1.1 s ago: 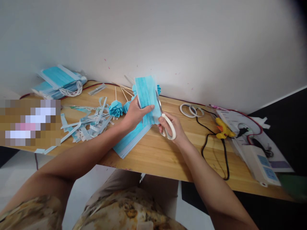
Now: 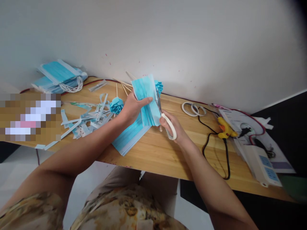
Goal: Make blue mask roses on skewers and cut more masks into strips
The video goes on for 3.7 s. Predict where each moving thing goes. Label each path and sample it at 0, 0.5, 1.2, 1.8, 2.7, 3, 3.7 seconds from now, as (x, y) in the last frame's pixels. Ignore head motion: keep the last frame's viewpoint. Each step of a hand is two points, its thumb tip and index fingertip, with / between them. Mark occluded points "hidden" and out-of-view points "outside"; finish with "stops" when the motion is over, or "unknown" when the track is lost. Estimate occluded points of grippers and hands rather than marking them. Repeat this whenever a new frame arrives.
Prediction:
right hand: (158, 118)/(157, 121) (159, 118)/(157, 121) (158, 118)/(152, 115) (158, 117)/(156, 119) (157, 116)/(158, 120) (157, 116)/(158, 120) (157, 118)/(156, 120)

